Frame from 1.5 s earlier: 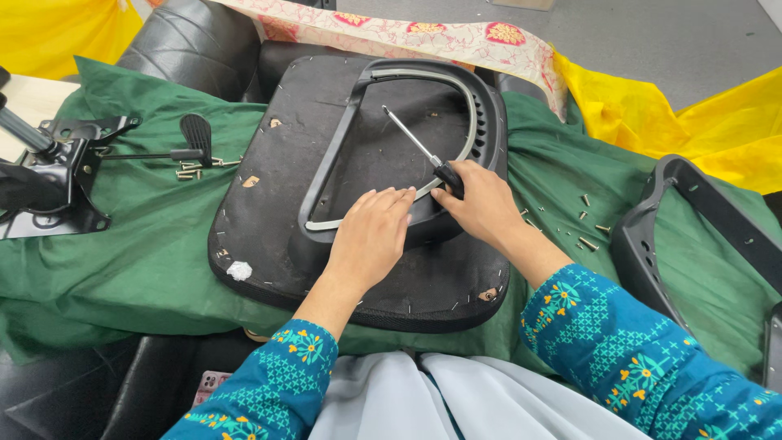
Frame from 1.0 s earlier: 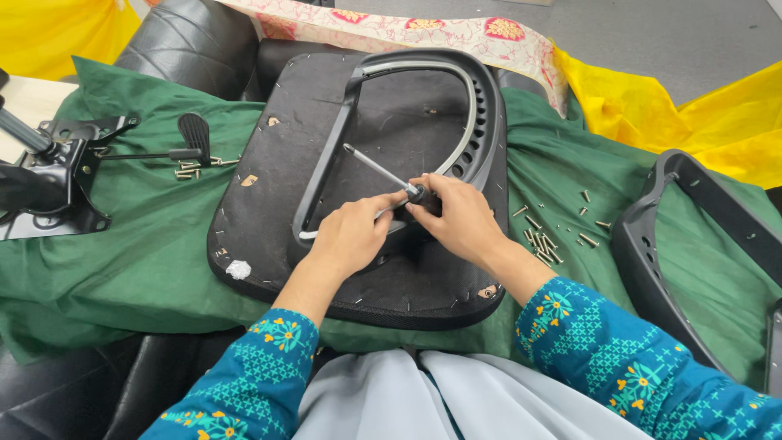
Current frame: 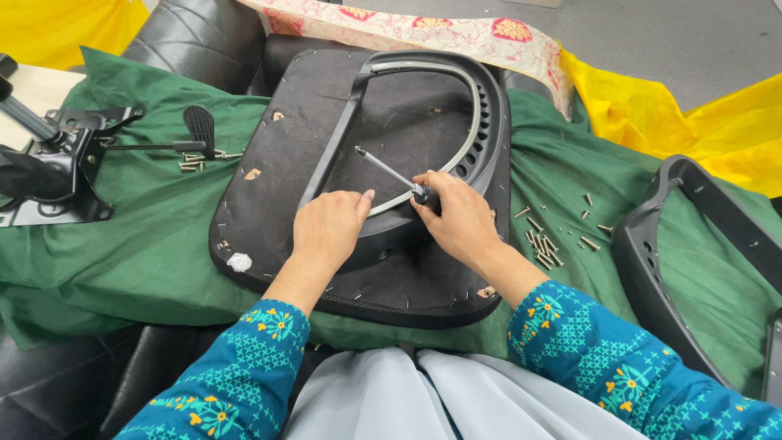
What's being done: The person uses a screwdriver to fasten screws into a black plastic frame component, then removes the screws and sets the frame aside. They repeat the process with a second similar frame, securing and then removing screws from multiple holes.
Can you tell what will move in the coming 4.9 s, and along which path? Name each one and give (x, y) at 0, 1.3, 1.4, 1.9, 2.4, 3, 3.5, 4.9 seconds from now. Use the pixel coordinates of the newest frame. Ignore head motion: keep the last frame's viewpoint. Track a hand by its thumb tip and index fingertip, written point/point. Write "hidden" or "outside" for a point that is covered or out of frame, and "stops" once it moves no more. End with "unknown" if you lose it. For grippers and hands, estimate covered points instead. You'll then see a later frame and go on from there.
black plastic armrest frame with silver trim: (474, 156) (475, 156) (476, 156) (473, 154) (474, 156) (464, 175) (453, 176) (453, 188)
black-handled screwdriver: (401, 180) (405, 175) (406, 178) (404, 178) (438, 129) (437, 120) (442, 108) (446, 91)
left hand: (372, 192)/(355, 216) (405, 198)/(388, 203) (412, 192)/(399, 198) (425, 182)/(414, 193) (427, 183)/(415, 196) (402, 122)/(389, 88) (387, 129)/(389, 74) (425, 109)/(426, 73)
right hand: (415, 201)/(418, 181) (417, 201)/(422, 181) (418, 201)/(421, 180) (426, 207)/(427, 175) (443, 163)/(456, 161) (451, 154)/(459, 148) (453, 144)/(455, 141) (457, 131)/(469, 128)

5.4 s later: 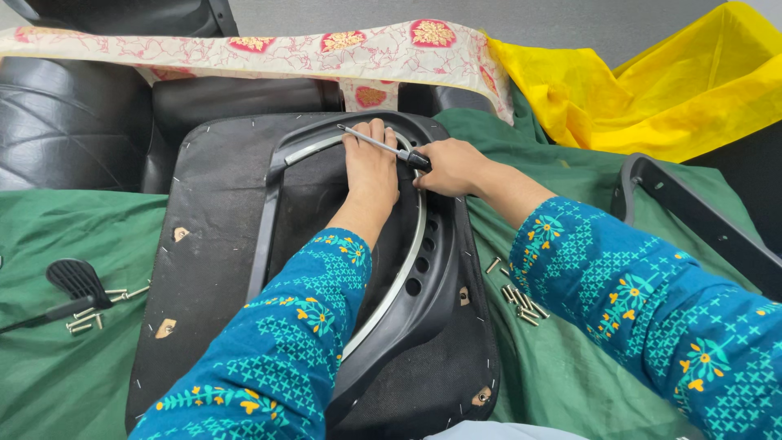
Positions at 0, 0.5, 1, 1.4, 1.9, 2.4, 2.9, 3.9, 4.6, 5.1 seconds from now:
black plastic armrest frame with silver trim: (426, 254) (428, 254) (424, 252) (434, 234) (431, 225) (405, 208) (305, 242) (314, 261) stops
black-handled screwdriver: (391, 149) (390, 146) (397, 146) (460, 152) (487, 244) (495, 244) (531, 265) (560, 243) stops
left hand: (389, 185)/(383, 127) (398, 182)/(397, 129) (405, 217)/(396, 174) (453, 277)/(409, 232) (419, 324)/(403, 234) (445, 245)/(381, 175) (235, 300)/(324, 258) (301, 308)/(340, 297) (308, 299)/(342, 290) (313, 301)/(339, 293)
right hand: (418, 187)/(415, 162) (417, 185)/(415, 163) (416, 181)/(421, 161) (448, 192)/(458, 178) (464, 249)/(453, 242) (472, 256)/(447, 231) (506, 273)/(495, 264) (548, 274)/(555, 267) (553, 267)/(561, 264) (556, 266)/(562, 262)

